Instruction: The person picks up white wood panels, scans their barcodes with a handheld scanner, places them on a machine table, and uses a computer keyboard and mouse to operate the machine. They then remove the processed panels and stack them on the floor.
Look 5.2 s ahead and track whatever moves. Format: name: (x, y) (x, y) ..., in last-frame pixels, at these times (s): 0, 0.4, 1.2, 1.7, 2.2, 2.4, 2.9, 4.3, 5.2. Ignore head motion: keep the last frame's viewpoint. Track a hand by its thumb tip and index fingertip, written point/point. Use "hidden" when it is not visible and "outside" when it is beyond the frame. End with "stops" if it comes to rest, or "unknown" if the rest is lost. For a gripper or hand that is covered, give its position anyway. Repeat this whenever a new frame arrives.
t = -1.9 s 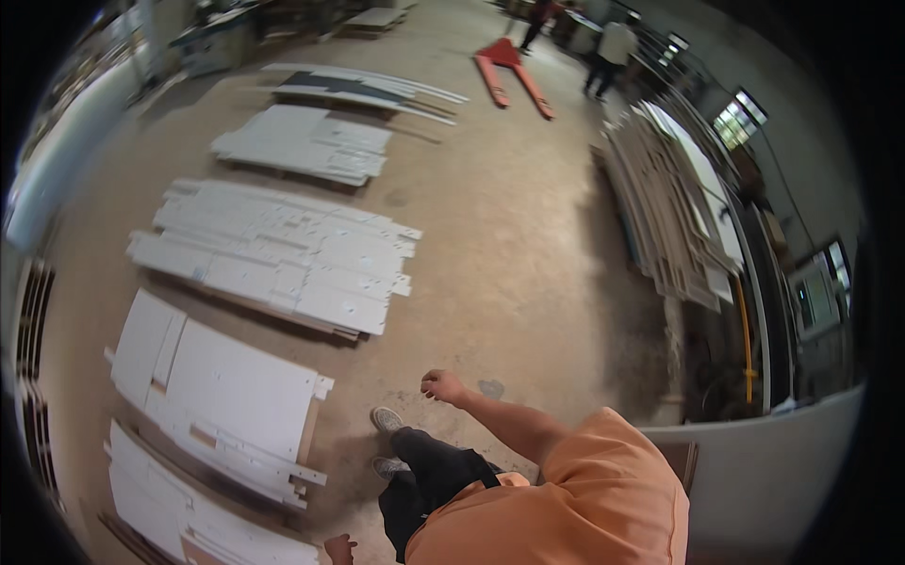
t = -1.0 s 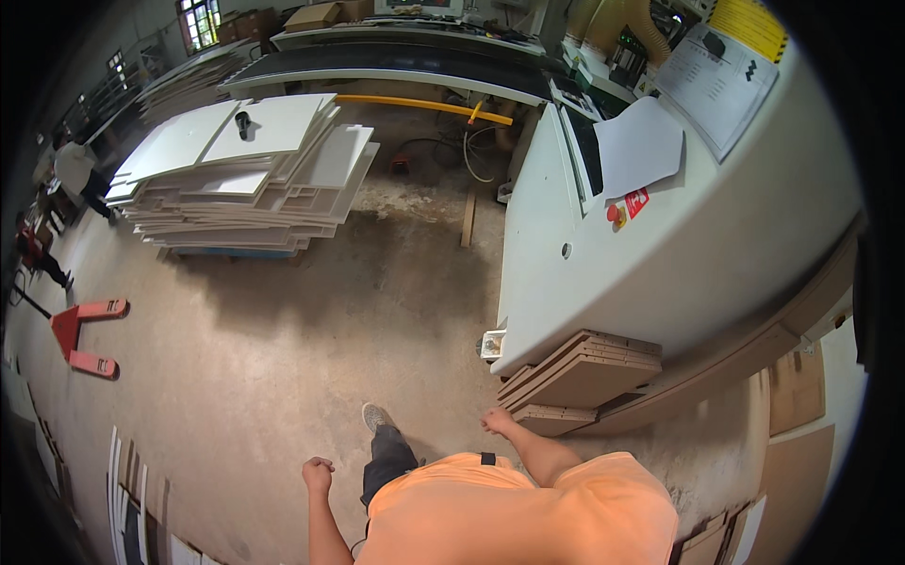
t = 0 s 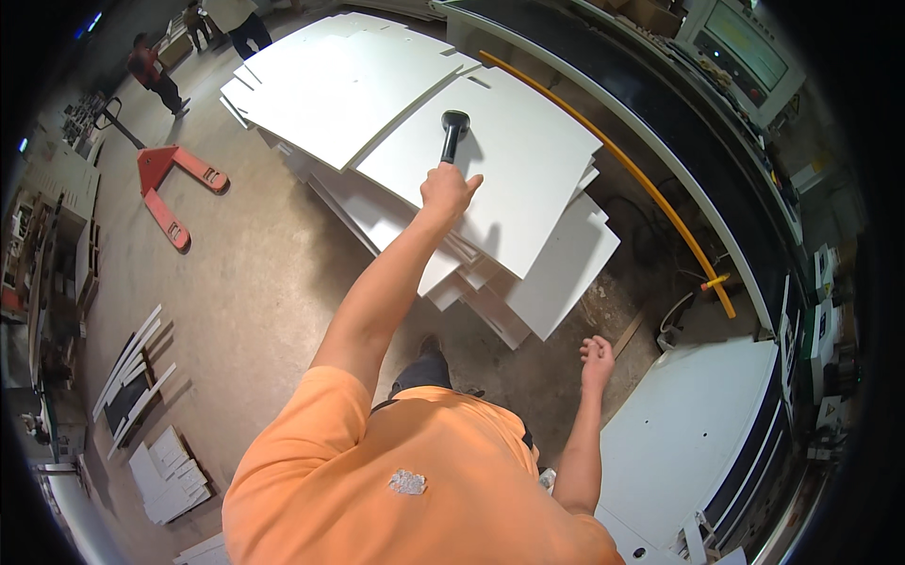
black handheld barcode scanner: (452, 134) (452, 134) (481, 103) (464, 139) (464, 126) (466, 125) (555, 115) stops
white panel with two hinge holes: (339, 85) (339, 85) (363, 132) (436, 186) (438, 185) (439, 184) (425, 219) (702, 251) (729, 247)
left hand: (480, 180)/(451, 185) (468, 154)/(446, 163) (336, 182)/(339, 207) (366, 256)/(372, 268) (370, 253)/(375, 266) (369, 251)/(374, 263) (324, 296)/(335, 306) (671, 186)/(670, 199) (714, 166)/(709, 177)
right hand: (593, 342)/(593, 336) (540, 230)/(548, 221) (480, 136)/(488, 134) (467, 163)/(481, 162) (467, 150)/(482, 148) (469, 149)/(483, 147) (557, 120)/(574, 119) (768, 327)/(763, 320) (770, 308)/(764, 310)

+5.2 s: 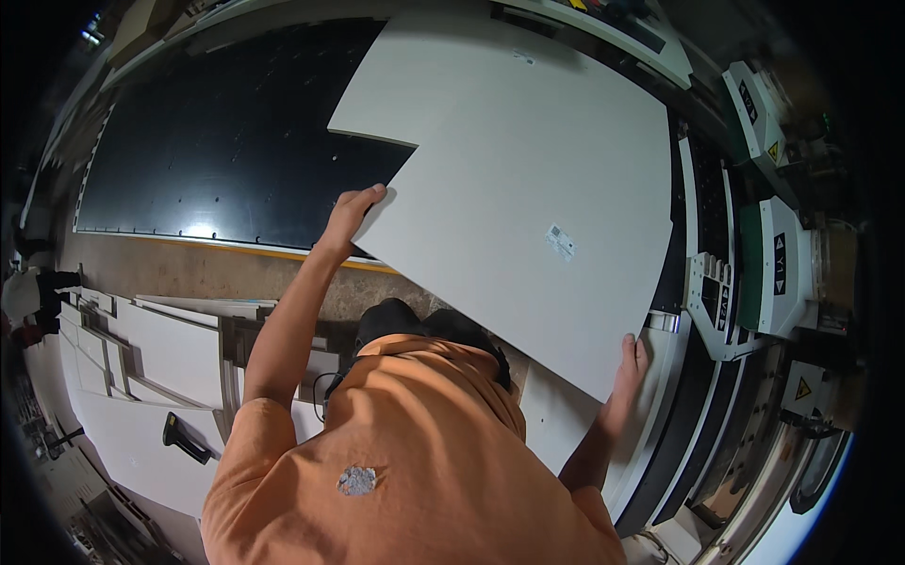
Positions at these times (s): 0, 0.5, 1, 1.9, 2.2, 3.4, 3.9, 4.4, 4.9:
white panel with two hinge holes: (530, 226) (554, 260) (560, 283) (589, 229) (496, 195) (458, 160) (473, 163) (467, 160) (458, 113)
white rectangular panel with label: (467, 78) (486, 89) (359, 134) (219, 149) (208, 140) (210, 158) (190, 153) stops
left hand: (381, 187)/(391, 209) (393, 116)/(385, 104) (234, 131)/(227, 128) (232, 149)/(226, 148) (300, 99)/(319, 120) (232, 182)/(218, 179) (310, 221)/(303, 235) (293, 241)/(290, 252) (361, 28)/(355, 29)
right hand: (630, 337)/(622, 330) (635, 378)/(625, 376) (618, 402)/(609, 396) (680, 329)/(681, 338) (672, 314)/(686, 303) (454, 222)/(474, 194) (448, 224)/(473, 192) (531, 176)/(559, 156) outside

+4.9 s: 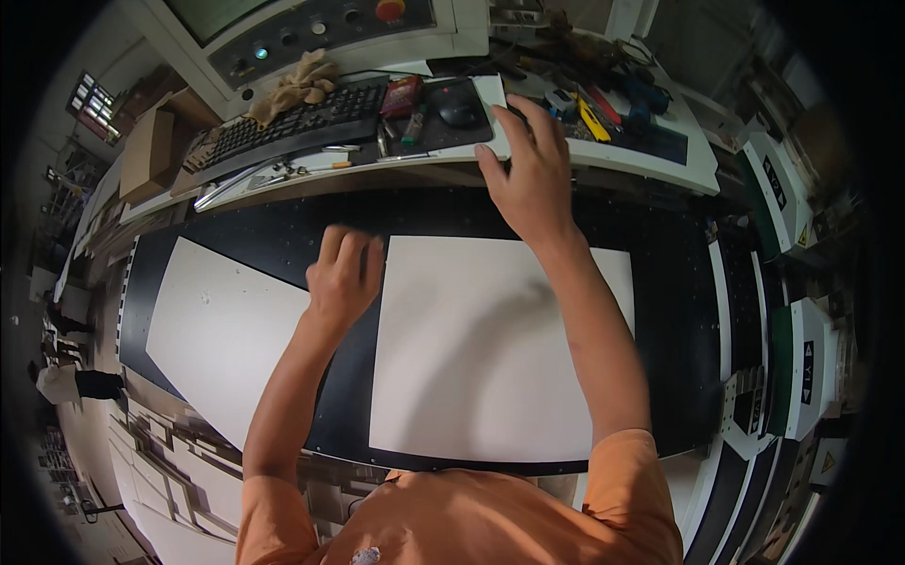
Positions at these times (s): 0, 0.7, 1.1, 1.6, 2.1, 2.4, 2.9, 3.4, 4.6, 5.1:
white panel with two hinge holes: (502, 350) (502, 350) (502, 350) (502, 350) (502, 350) (485, 296) (571, 332) (628, 341) (682, 287) (678, 286)
white rectangular panel with label: (226, 332) (226, 332) (226, 332) (226, 332) (226, 332) (226, 332) (226, 332) (228, 337) (255, 339) (282, 347)
left hand: (371, 242)/(365, 247) (390, 122)/(377, 114) (391, 123)/(377, 116) (390, 120)/(372, 115) (398, 105)/(376, 109) (678, 446)/(680, 395) unknown
right hand: (488, 152)/(500, 117) (451, 119)/(449, 95) (452, 120)/(450, 95) (451, 119)/(449, 96) (434, 114)/(450, 73) (462, 314)/(462, 278) (560, 363)/(564, 331) (595, 352)/(603, 320) (665, 329)/(669, 317) (674, 327)/(677, 318)

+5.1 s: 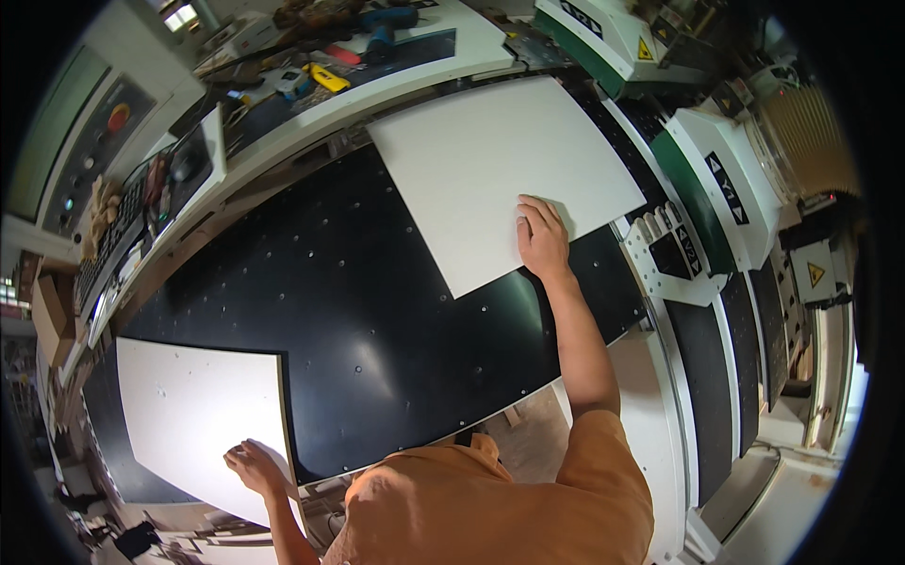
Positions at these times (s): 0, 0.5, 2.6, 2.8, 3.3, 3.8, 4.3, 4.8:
white rectangular panel with label: (202, 420) (241, 423) outside outside (707, 545) (745, 488) (778, 433) (811, 392)
left hand: (242, 443)/(239, 449) (293, 515)/(321, 523) outside outside (714, 545)/(708, 540) (750, 486)/(742, 485) (778, 430)/(771, 431) (811, 384)/(805, 385)
right hand: (526, 220)/(525, 209) (494, 211)/(502, 196) outside outside outside (750, 510)/(745, 510) (787, 445)/(783, 443) (815, 409)/(813, 406)

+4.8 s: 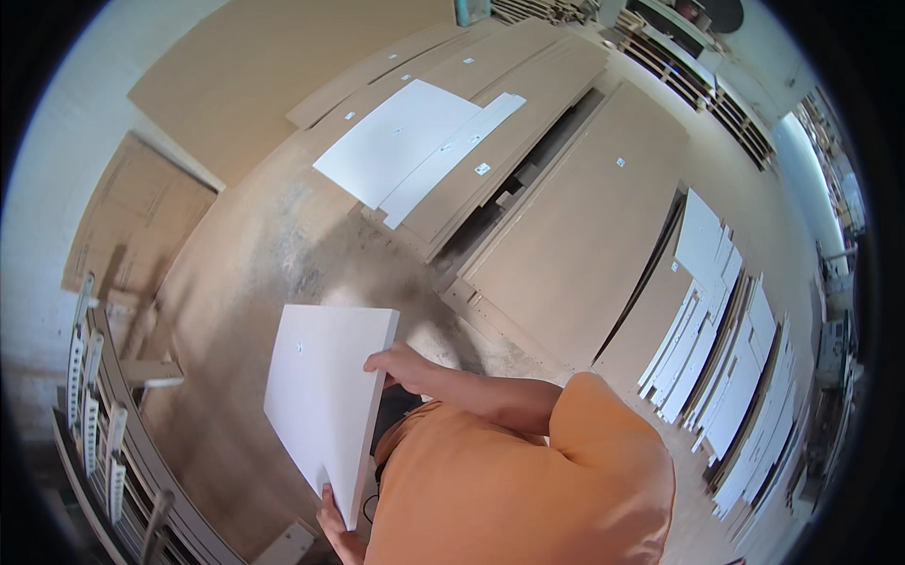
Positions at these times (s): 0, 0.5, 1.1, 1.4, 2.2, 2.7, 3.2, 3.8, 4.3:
white rectangular panel with label: (328, 395) (381, 169) (486, 116) (486, 120) (530, 54) (530, 54) (530, 54) hidden hidden
left hand: (324, 486)/(338, 488) (307, 192)/(303, 207) (394, 106)/(383, 117) (300, 202)/(287, 211) (285, 212)/(277, 227) (279, 271)/(270, 282) (392, 247)/(388, 245) (576, 393)/(572, 385) (650, 505)/(648, 502)
right hand: (368, 364)/(361, 357) (389, 187)/(395, 179) (472, 107)/(475, 108) (464, 122)/(461, 126) (395, 125)/(395, 126) (422, 265)/(422, 271) (404, 431)/(399, 431) (474, 513)/(473, 511) (513, 557)/(512, 554)

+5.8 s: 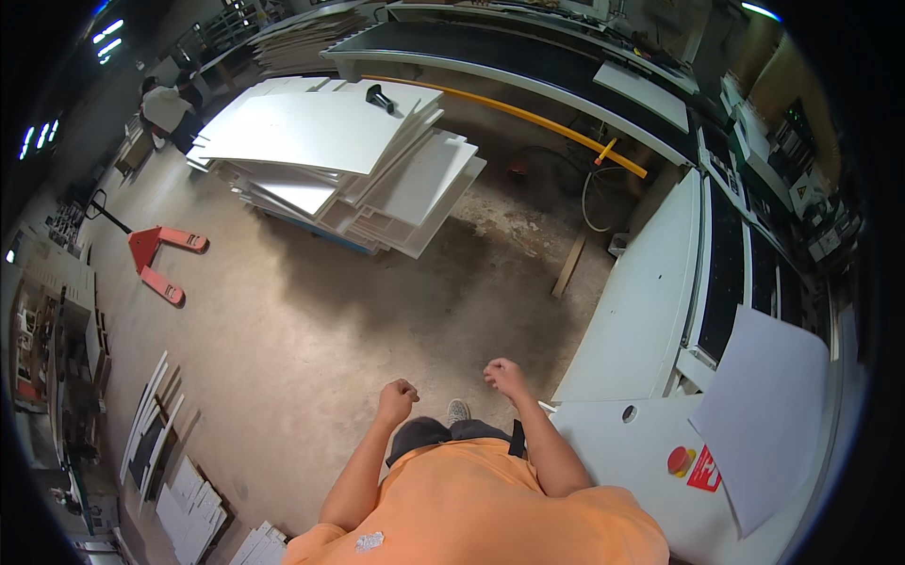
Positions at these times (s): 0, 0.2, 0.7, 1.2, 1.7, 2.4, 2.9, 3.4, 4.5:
white panel with two hinge holes: (643, 96) (643, 96) (643, 96) (640, 91) (623, 104) (564, 68) (342, 264) (270, 557) outside
left hand: (410, 391)/(411, 394) (424, 323)/(427, 326) (504, 183)/(510, 188) (533, 162)/(529, 170) (549, 157)/(545, 165) (522, 171)/(525, 187) (342, 352)/(360, 352) outside outside
right hand: (489, 369)/(487, 368) (498, 308)/(498, 308) (558, 227)/(564, 227) (623, 108)/(634, 104) (624, 138)/(628, 121) (601, 30)/(601, 31) (393, 141)/(391, 146) (216, 451)/(220, 451) outside

